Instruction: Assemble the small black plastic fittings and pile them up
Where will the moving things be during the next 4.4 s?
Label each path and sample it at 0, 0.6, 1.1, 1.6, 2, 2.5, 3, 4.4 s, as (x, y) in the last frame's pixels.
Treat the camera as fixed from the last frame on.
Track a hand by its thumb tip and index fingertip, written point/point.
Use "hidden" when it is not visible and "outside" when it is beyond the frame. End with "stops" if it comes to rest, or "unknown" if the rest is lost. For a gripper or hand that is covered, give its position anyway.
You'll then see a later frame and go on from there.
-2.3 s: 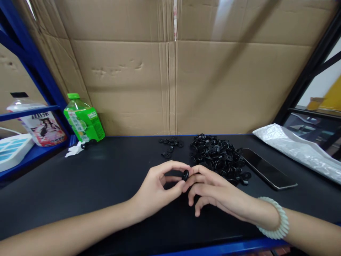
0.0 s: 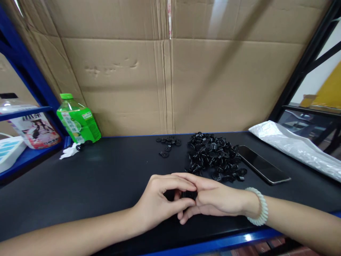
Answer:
black plastic fitting: (189, 195) (189, 182) hidden hidden hidden hidden hidden hidden
black plastic fitting: (164, 154) (164, 154) (166, 160) (167, 165) (182, 172) (189, 189) (189, 196) hidden
left hand: (194, 202)/(197, 193) (178, 177)/(186, 173) (163, 156)/(166, 150) (172, 170)/(172, 165) (182, 178)/(188, 168) (193, 197)/(199, 183) (195, 204)/(201, 193) (168, 163)/(172, 150)
right hand: (195, 210)/(170, 181) (192, 194)/(176, 170) (216, 148)/(207, 133) (205, 168)/(193, 161) (191, 186)/(182, 166) (195, 202)/(174, 169) (195, 209)/(171, 189) (208, 162)/(195, 149)

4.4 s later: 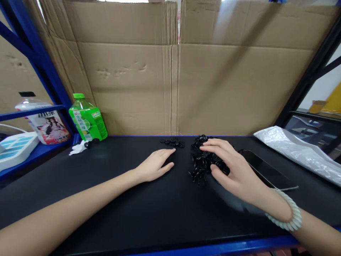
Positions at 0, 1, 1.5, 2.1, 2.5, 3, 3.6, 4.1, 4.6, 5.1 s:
black plastic fitting: hidden (192, 189) (196, 194) (195, 196) (195, 195) (200, 175) hidden hidden hidden hidden
left hand: (172, 163)/(177, 151) (194, 196)/(198, 185) (197, 206)/(204, 190) (198, 207)/(204, 192) (198, 197)/(203, 194) (182, 178)/(194, 178) (177, 145)/(175, 138) (179, 151)/(182, 148) (155, 147)/(165, 143) (161, 146)/(166, 145)
right hand: (213, 164)/(201, 151) (196, 199)/(183, 185) (199, 210)/(179, 189) (200, 210)/(178, 189) (199, 209)/(177, 186) (204, 189)/(187, 164) (220, 147)/(213, 137) (222, 148)/(213, 145) (211, 178)/(200, 179) (202, 204)/(189, 210)

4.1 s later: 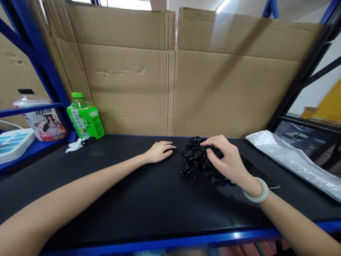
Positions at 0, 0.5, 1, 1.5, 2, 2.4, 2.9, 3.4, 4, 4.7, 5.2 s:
black plastic fitting: hidden hidden (158, 147) (177, 181) (181, 188) (181, 191) (181, 191) (181, 191) (180, 187) hidden hidden
left hand: (172, 151)/(176, 149) (150, 147)/(160, 144) (155, 146)/(161, 145) (173, 187)/(183, 181) (181, 192)/(186, 182) (183, 197)/(190, 185) (184, 198)/(190, 186) (184, 196)/(175, 200) (175, 184)/(169, 189) (170, 183)/(178, 179) (166, 176)/(173, 172)
right hand: (209, 150)/(202, 147) (197, 176)/(187, 177) (188, 200)/(175, 204) (181, 183)/(176, 189) (182, 189)/(177, 188) (183, 197)/(168, 181) (182, 196)/(166, 183) (185, 201)/(170, 184) (185, 198)/(170, 178) (207, 152)/(202, 138) (183, 189)/(171, 175)

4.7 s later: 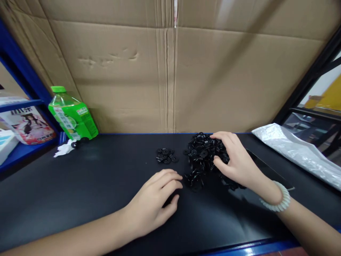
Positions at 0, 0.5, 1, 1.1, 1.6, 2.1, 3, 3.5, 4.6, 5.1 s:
black plastic fitting: hidden hidden hidden (162, 165) (180, 190) (185, 190) (188, 201) (188, 200) hidden hidden
black plastic fitting: hidden hidden hidden hidden (176, 165) (176, 165) (176, 165) (176, 165) (176, 178) (185, 189)
left hand: (175, 194)/(184, 189) (170, 183)/(178, 178) (166, 171)/(167, 171) (164, 168)/(166, 167) (181, 196)/(185, 187) (185, 196)/(188, 184) (190, 207)/(195, 198) (181, 190)/(190, 188) (172, 180)/(176, 179) (187, 198)/(189, 182)
right hand: (217, 155)/(211, 140) (192, 203)/(176, 186) (194, 192)/(183, 187) (193, 194)/(182, 189) (185, 190)/(184, 196) (185, 189)/(184, 187) (194, 215)/(174, 188) (189, 210)/(178, 190) (202, 191)/(188, 175) (186, 187)/(184, 180)

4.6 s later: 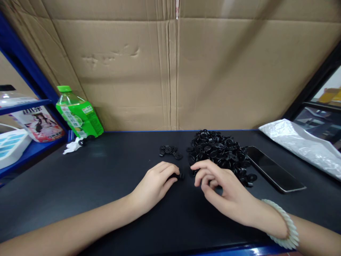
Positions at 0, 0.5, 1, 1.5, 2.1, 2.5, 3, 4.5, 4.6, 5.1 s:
black plastic fitting: (180, 175) (188, 186) (192, 196) (193, 202) (199, 170) hidden hidden hidden hidden hidden
black plastic fitting: (177, 155) (177, 155) (177, 155) (177, 155) (177, 155) hidden hidden (193, 194) (192, 183) hidden
left hand: (175, 177)/(180, 175) (190, 195)/(192, 179) (195, 206)/(201, 192) (198, 212)/(202, 200) (177, 185)/(188, 193) (175, 181)/(183, 170) (177, 183)/(188, 178) (185, 187)/(192, 183) (183, 178)/(186, 173) (163, 160)/(165, 150)
right hand: (205, 189)/(191, 172) (189, 184)/(187, 177) (195, 208)/(174, 180) (200, 217)/(175, 193) (209, 180)/(195, 166) (216, 162)/(206, 146) (209, 179)/(196, 173) (198, 208)/(181, 186) (199, 200)/(183, 175) (220, 153)/(217, 135)

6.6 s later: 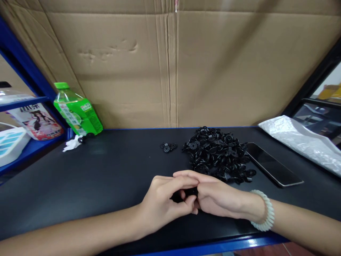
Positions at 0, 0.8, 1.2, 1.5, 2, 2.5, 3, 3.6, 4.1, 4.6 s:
black plastic fitting: (191, 192) (185, 191) (186, 185) (187, 180) (186, 179) (190, 191) (192, 195) (191, 182) hidden hidden
left hand: (192, 196)/(201, 187) (188, 189)/(193, 185) (186, 187)/(192, 187) (179, 181)/(185, 178) (181, 183)/(186, 170) (190, 198)/(195, 189) (192, 199)/(197, 196) (181, 175)/(183, 168) (166, 158)/(169, 149) (174, 181)/(181, 178)
right hand: (195, 200)/(176, 180) (192, 197)/(174, 173) (190, 198)/(173, 171) (186, 188)/(174, 167) (188, 178)/(189, 175) (194, 202)/(181, 178) (203, 208)/(174, 179) (198, 197)/(182, 174) (223, 142)/(217, 128) (206, 173)/(194, 169)

